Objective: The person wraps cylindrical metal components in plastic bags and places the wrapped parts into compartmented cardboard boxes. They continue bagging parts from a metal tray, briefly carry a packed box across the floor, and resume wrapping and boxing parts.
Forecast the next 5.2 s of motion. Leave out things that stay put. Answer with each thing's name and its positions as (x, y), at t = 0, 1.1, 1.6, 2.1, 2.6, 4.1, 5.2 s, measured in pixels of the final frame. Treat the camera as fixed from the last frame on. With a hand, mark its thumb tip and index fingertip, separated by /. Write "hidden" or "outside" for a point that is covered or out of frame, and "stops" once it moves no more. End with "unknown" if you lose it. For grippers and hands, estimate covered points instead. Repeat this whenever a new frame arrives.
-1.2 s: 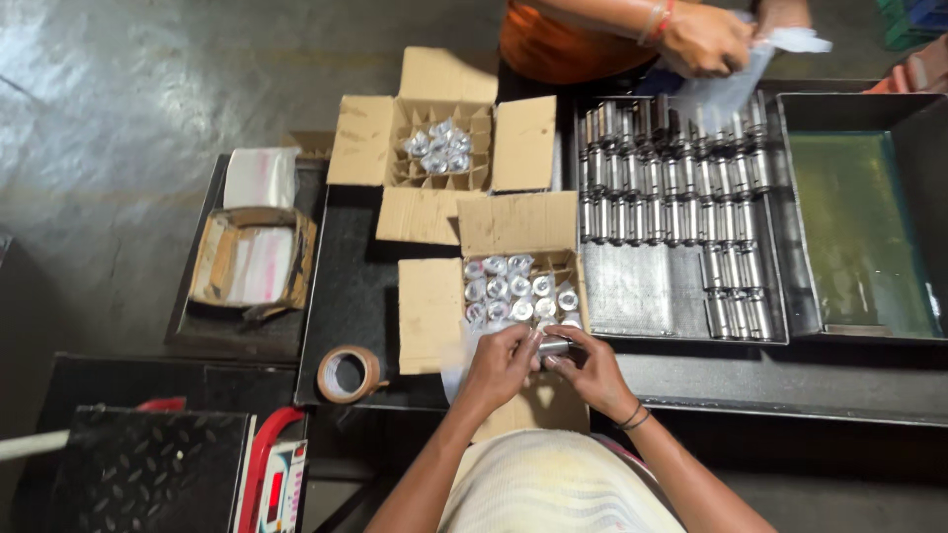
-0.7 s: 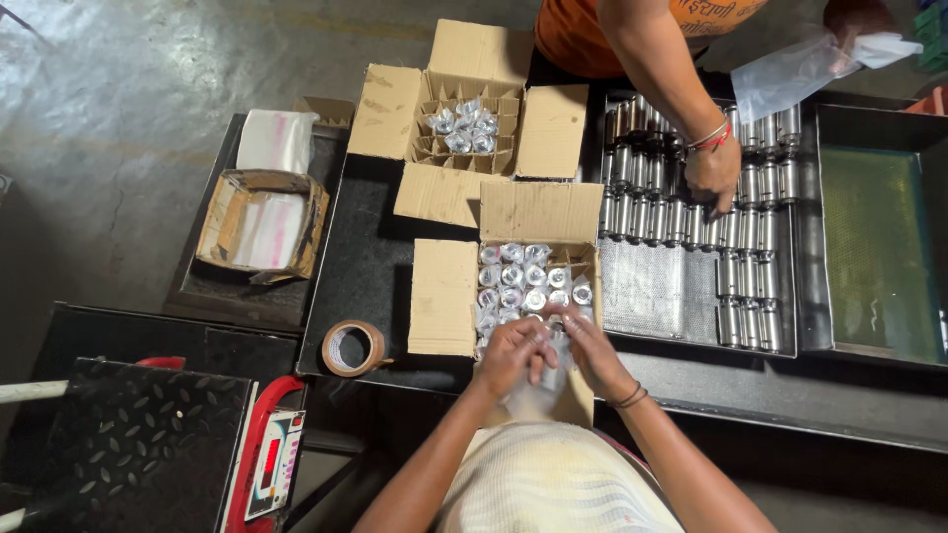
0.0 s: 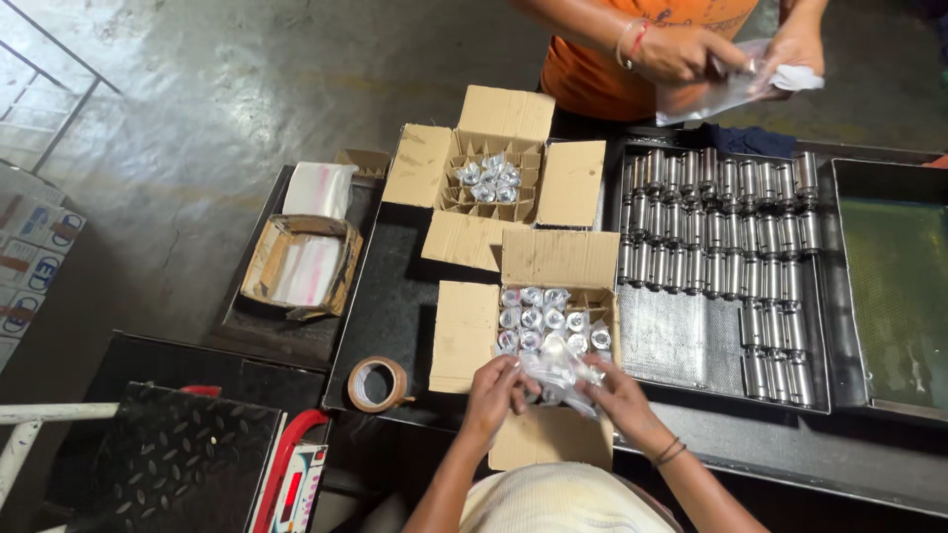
shiny metal cylinder: (581, 372) (596, 392) (656, 389) (679, 419) hidden hidden hidden
clear plastic bag: (557, 372) (595, 395) (655, 394) (679, 421) hidden hidden hidden
stack of white plastic bags: (308, 271) (308, 271) (308, 271) (320, 286) (326, 289) (560, 427) (564, 366)
left hand: (515, 359)/(527, 370) (514, 430)/(519, 440) (368, 323)/(366, 324) (357, 304)/(332, 306) (366, 299)/(340, 301) (509, 413)/(523, 376) (552, 329)/(563, 319)
right hand: (580, 379)/(579, 364) (582, 383)/(598, 343) (638, 395)/(655, 364) (663, 412)/(688, 394) unknown

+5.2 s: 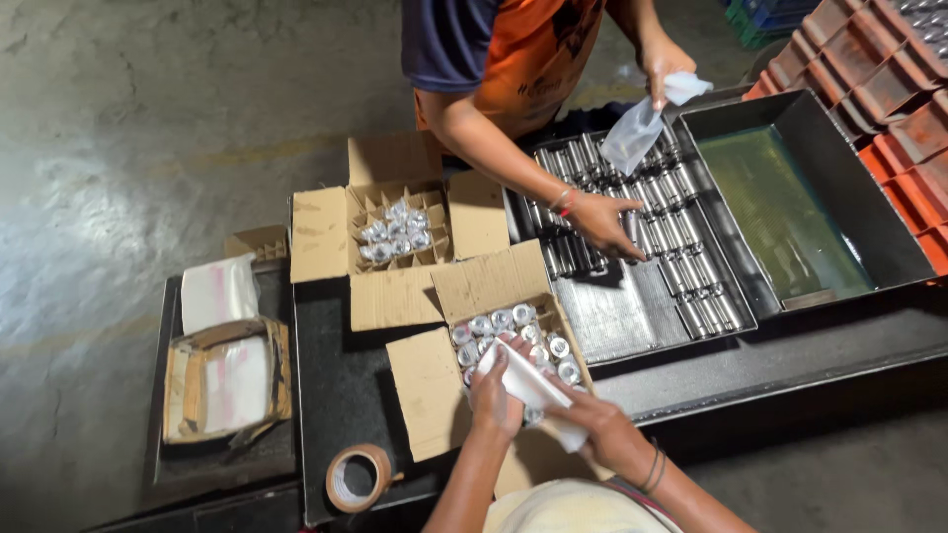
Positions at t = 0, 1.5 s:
stack of white plastic bags: (530, 391) (587, 397)
left hand: (505, 353)/(512, 338) (606, 399)/(612, 403)
right hand: (578, 428)/(556, 404) (601, 429)/(603, 426)

